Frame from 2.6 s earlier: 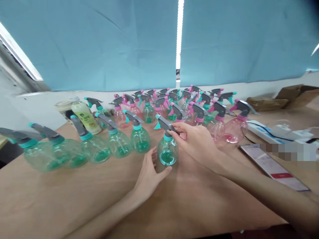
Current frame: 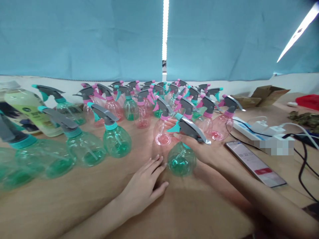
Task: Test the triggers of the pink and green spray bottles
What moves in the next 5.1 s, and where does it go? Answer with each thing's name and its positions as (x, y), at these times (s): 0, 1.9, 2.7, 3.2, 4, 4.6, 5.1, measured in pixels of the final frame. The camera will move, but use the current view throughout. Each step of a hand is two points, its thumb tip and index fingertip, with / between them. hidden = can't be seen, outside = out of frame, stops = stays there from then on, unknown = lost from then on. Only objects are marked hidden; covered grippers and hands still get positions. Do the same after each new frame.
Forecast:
green spray bottle: (182, 152) (185, 153) (188, 151) (189, 153) (193, 157) stops
left hand: (167, 183)/(167, 165) (166, 180)/(166, 164) (165, 180)/(166, 164) (165, 179)/(167, 164) (166, 180)/(166, 164) (165, 179)/(166, 164) (165, 176)/(166, 164)
right hand: (176, 134)/(185, 141) (178, 134)/(176, 133) (180, 137)/(183, 137) unknown

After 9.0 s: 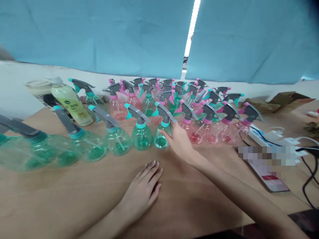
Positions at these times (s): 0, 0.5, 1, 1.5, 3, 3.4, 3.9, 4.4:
pink spray bottle: (186, 126) (186, 126) (183, 128) (196, 162) (222, 156) (217, 155) (214, 155) (211, 155)
left hand: (158, 183)/(162, 171) (160, 181)/(165, 169) (167, 176)/(172, 166) (191, 178)/(180, 150) (185, 175)/(186, 154) (186, 175)/(185, 155) stops
right hand: (161, 129)/(166, 121) (184, 133)/(183, 130) (179, 128)/(186, 122) (194, 167)/(201, 157) (214, 143)/(219, 148) (211, 145)/(216, 146) (209, 144)/(215, 148) (210, 148)/(202, 141)

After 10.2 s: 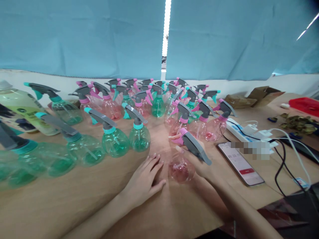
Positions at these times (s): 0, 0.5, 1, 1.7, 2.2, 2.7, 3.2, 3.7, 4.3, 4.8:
pink spray bottle: (182, 162) (182, 162) (183, 162) (184, 165) (167, 144) (160, 133) stops
pink spray bottle: (180, 126) (180, 126) (180, 126) (180, 126) (180, 126) (180, 126) (180, 126) (180, 128) (199, 162) (193, 185)
left hand: (165, 181)/(164, 163) (165, 181)/(163, 163) (164, 181)/(163, 163) (165, 180)/(163, 162) (158, 174)/(159, 165) (157, 174)/(159, 165) (157, 173)/(159, 164) (156, 171)/(159, 163) (166, 178)/(166, 166) (194, 197)/(186, 167)
right hand: (178, 148)/(173, 140) (178, 143)/(182, 149) (177, 146)/(175, 144) (182, 169)/(188, 155) (164, 146)/(170, 135) (159, 133)/(162, 122) (185, 133)/(185, 127) (175, 125)/(182, 121) (188, 160)/(197, 152) (187, 177)/(193, 162)

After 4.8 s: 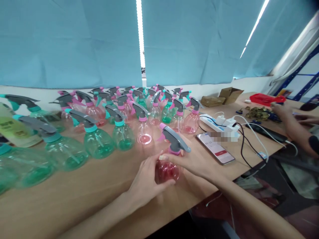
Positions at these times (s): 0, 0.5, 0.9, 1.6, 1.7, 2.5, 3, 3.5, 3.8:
pink spray bottle: (168, 165) (168, 159) (167, 157) (164, 154) (165, 154) (164, 155) (165, 152) stops
left hand: (174, 180)/(166, 156) (167, 183)/(160, 156) (159, 179)/(156, 157) (160, 179)/(157, 159) stops
right hand: (160, 157)/(167, 146) (162, 142)/(162, 142) (163, 141)/(161, 140) (163, 135)/(161, 136) (163, 135)/(160, 129) (163, 138)/(161, 138) (163, 132)/(165, 143) (163, 136)/(157, 131) (163, 135)/(159, 130)

